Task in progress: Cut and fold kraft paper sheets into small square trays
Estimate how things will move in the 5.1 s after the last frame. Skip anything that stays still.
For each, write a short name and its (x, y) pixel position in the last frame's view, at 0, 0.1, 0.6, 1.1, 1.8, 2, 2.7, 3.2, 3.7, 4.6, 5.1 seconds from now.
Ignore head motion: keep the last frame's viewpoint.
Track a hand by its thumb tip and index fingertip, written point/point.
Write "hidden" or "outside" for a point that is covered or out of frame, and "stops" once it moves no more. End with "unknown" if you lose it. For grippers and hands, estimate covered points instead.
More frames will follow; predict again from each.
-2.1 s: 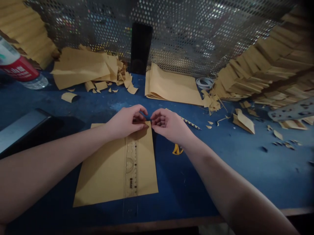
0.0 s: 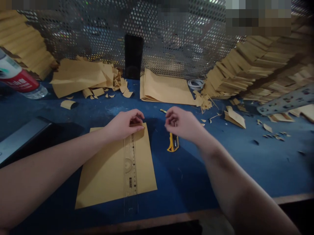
square kraft paper sheet: (117, 164) (117, 164) (118, 163) (118, 163) (123, 155) (124, 151) (125, 148) (124, 147) (125, 152) (135, 167) (137, 152)
clear plastic ruler: (130, 170) (130, 170) (130, 170) (130, 170) (133, 162) (133, 158) (133, 157) (133, 157) (134, 159) (152, 135) (148, 144)
yellow utility knife: (173, 139) (173, 139) (173, 139) (173, 139) (173, 139) (173, 139) (192, 117) (197, 111) (201, 119) stops
yellow-green patterned pencil: (165, 112) (165, 112) (165, 112) (165, 112) (165, 112) (165, 112) (165, 112) (165, 112) (180, 116) (169, 120) (195, 123)
thin kraft paper sliver: hidden hidden (175, 116) (201, 107) hidden hidden hidden hidden hidden hidden hidden
left hand: (143, 127)/(143, 120) (142, 127)/(143, 119) (141, 125)/(143, 118) (139, 129)/(142, 122) (137, 119)/(139, 113) (136, 116)/(138, 109) (109, 139)/(108, 115) (109, 134)/(104, 116) (125, 158)/(125, 122) (146, 145)/(154, 141) (149, 151)/(160, 142)
right hand: (169, 125)/(168, 118) (163, 130)/(159, 124) (178, 118)/(176, 109) (202, 108)/(200, 105) (155, 145)/(150, 140) (159, 140)/(155, 135) (189, 119)/(187, 110) (196, 115)/(194, 107) (181, 118)/(180, 114) (174, 120)/(167, 120) (177, 123)/(176, 125)

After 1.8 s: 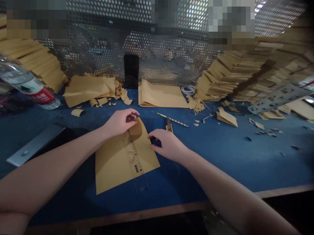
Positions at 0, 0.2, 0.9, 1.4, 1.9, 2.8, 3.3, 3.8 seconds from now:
square kraft paper sheet: (125, 153) (126, 151) (126, 149) (126, 148) (127, 151) (136, 164) (137, 150) (136, 144)
clear plastic ruler: (134, 159) (134, 156) (134, 156) (134, 156) (135, 157) (150, 136) (147, 145) (151, 147)
yellow utility knife: (169, 126) (169, 126) (184, 118) (189, 113) (194, 120) stops
yellow-green patterned pencil: (173, 120) (173, 120) (173, 120) (173, 120) (174, 117) (165, 120) (183, 119) (173, 135)
left hand: (136, 121)/(138, 116) (135, 119)/(137, 113) (113, 139)/(111, 119) (113, 135)/(108, 121) (127, 156)/(126, 125) (145, 143)/(152, 140) (148, 149)/(158, 141) (152, 157)/(158, 144)
right hand: (153, 144)/(148, 139) (156, 139)/(152, 135) (182, 120)/(180, 112) (189, 116)/(186, 109) (176, 120)/(175, 117) (169, 122)/(163, 121) (171, 123)/(170, 125) (165, 139)/(166, 136)

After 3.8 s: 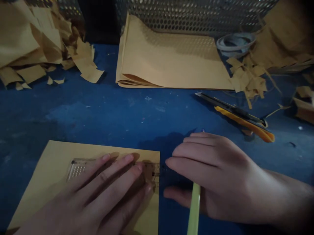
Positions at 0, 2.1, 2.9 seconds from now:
left hand: (130, 226)/(149, 189) (133, 233)/(150, 190) (130, 233)/(147, 192)

